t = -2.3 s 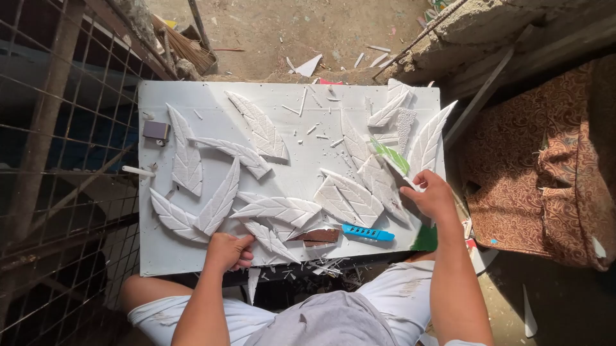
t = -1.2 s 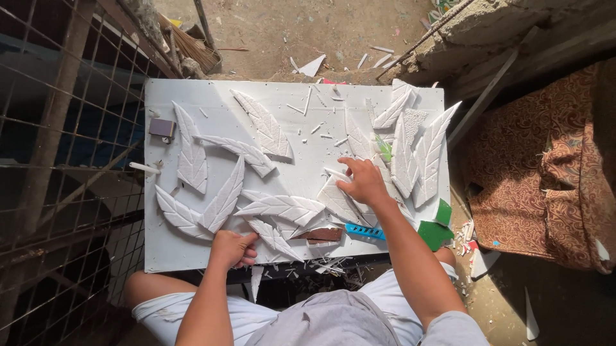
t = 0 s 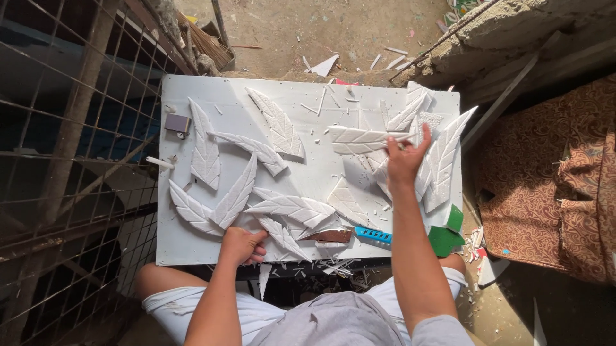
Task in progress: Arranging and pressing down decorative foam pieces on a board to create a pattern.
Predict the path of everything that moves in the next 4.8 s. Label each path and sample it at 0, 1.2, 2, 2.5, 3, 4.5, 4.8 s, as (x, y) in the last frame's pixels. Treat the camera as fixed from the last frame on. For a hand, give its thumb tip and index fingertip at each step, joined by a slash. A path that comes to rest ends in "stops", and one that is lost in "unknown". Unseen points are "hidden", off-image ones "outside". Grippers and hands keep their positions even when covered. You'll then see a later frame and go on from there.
broad white foam leaf: (422, 163) (416, 167) (443, 147) (321, 143) (325, 149) stops
white foam leaf: (364, 138) (371, 142) (371, 142) (371, 142) (375, 143) (409, 152) (409, 152)
left hand: (269, 235)/(262, 247) (270, 237)/(263, 247) (268, 236)/(262, 247) (270, 237)/(263, 247) (269, 236)/(263, 247) (260, 242)/(259, 255) (191, 228)/(178, 235)
right hand: (390, 139)/(425, 125) (407, 180)/(424, 163) (402, 161)/(444, 156) (324, 152)/(338, 144) (367, 158)/(366, 134) (349, 169)/(345, 144) (323, 177)/(315, 139)

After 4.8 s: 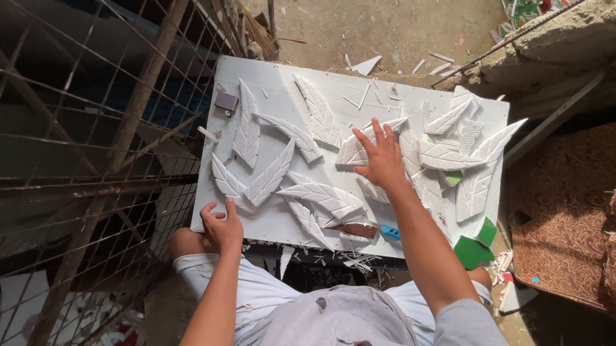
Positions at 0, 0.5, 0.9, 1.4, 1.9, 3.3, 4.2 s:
broad white foam leaf: (366, 143) (380, 147) (382, 152) (358, 161) (358, 161) (359, 155) (355, 159)
curved white foam leaf: (229, 184) (222, 187) (242, 166) (367, 139) (379, 115) (357, 109) (357, 109)
long white foam leaf: (319, 112) (319, 112) (319, 112) (319, 112) (312, 106) (310, 116) (310, 123)
left hand: (227, 201)/(215, 205) (228, 198)/(218, 202) (245, 183)/(229, 182) (336, 145)/(337, 136) (329, 143)/(333, 114) (335, 146)/(334, 122) (336, 144)/(331, 122)
right hand: (357, 170)/(354, 131) (371, 174)/(360, 144) (370, 180)/(361, 150) (372, 133)/(388, 121) (391, 120)/(411, 104) (366, 169)/(362, 144) (336, 183)/(347, 155)

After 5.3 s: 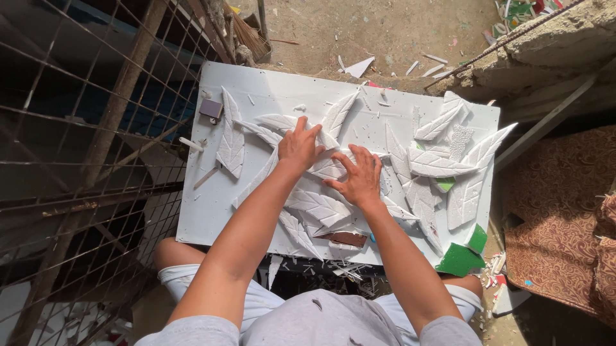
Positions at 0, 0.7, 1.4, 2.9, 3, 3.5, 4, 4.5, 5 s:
long white foam leaf: (298, 128) (298, 126) (295, 129) (299, 132) (299, 132) (305, 124) (302, 127) (309, 119) (317, 111)
slender curved white foam leaf: (267, 136) (267, 136) (267, 136) (267, 147) (267, 145) (269, 146) (270, 148) (273, 147) (281, 144)
left hand: (322, 149)/(319, 129) (322, 150)/(322, 128) (317, 157)/(318, 138) (283, 161)/(280, 147) (282, 161)/(280, 147) (285, 156)/(283, 143) (288, 160)/(286, 146) (290, 159)/(288, 144) (297, 155)/(297, 141)
right hand: (324, 180)/(334, 158) (326, 182)/(335, 157) (327, 183)/(337, 154) (328, 149)/(333, 144) (328, 148)/(333, 144) (331, 148)/(336, 141) (334, 146)/(338, 138) (328, 150)/(338, 136) (335, 144)/(345, 132)

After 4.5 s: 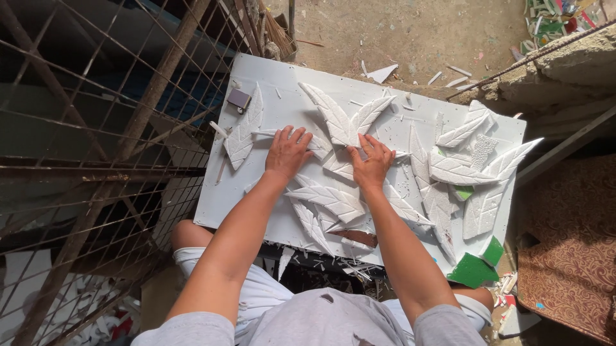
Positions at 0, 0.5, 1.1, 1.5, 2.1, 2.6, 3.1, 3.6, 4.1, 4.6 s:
long white foam leaf: (332, 115) (341, 107) (340, 101) (331, 111) (332, 115) (328, 119) (331, 122) (329, 127) stops
left hand: (310, 152)/(309, 137) (317, 149)/(319, 135) (335, 163)/(317, 138) (334, 165)/(322, 138) (333, 163)/(325, 146) (334, 162)/(328, 150) (335, 162)/(327, 147) (332, 162)/(337, 143) stops
right hand: (349, 146)/(359, 134) (356, 141)/(366, 131) (355, 132)/(367, 121) (350, 136)/(358, 124) (353, 138)/(360, 125) (350, 140)/(356, 127) (350, 152)/(356, 140) (351, 161)/(362, 135) (358, 171)/(380, 146) (348, 163)/(358, 134)

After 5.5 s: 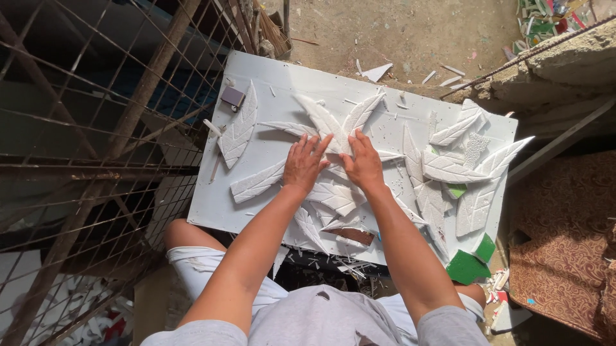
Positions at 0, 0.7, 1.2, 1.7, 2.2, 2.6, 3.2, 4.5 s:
long white foam leaf: (325, 123) (336, 113) (328, 124) stops
white foam leaf: (260, 181) (260, 181) (260, 181) (260, 181) (260, 181) (260, 181) (265, 162) (244, 194)
left hand: (328, 162)/(331, 137) (329, 163)/(325, 147) (329, 163)/(325, 140) (329, 162)/(329, 143) (331, 160)/(329, 145) (303, 141)/(306, 123) (274, 185)/(258, 153) (294, 223)/(311, 214)
right hand: (341, 155)/(350, 137) (350, 145)/(360, 130) (341, 160)/(351, 147) (342, 158)/(351, 141) (343, 153)/(343, 141) stops

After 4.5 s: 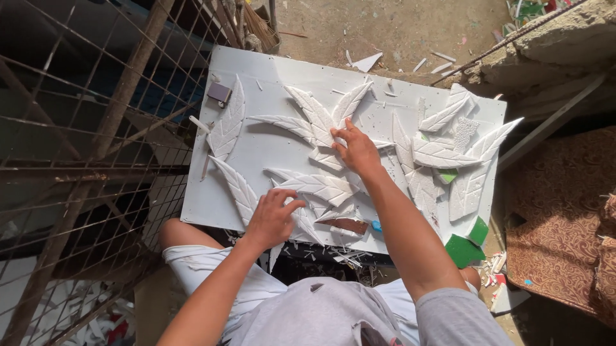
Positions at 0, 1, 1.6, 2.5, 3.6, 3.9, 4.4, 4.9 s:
long white foam leaf: (315, 114) (314, 115) (311, 115) (314, 116) (316, 103) (306, 112) (302, 110) (308, 115)
white foam leaf: (318, 186) (350, 236) (337, 215) (357, 207) hidden hidden hidden hidden
small white foam leaf: (444, 115) (444, 115) (444, 115) (444, 115) (455, 98) (419, 65) (277, 144) (282, 147)
left hand: (287, 216)/(303, 207) (333, 243)/(341, 222) (320, 228)/(320, 206) (350, 216)/(359, 196) (443, 111)/(448, 99) (432, 77)/(421, 70) (288, 146)/(253, 137) (292, 144)/(247, 128)
right hand: (335, 145)/(331, 133) (359, 148)/(331, 136) (330, 144)/(330, 141) (344, 150)/(332, 137) (344, 142)/(332, 122) (335, 145)/(328, 131) (330, 144)/(323, 134) (334, 149)/(325, 137)

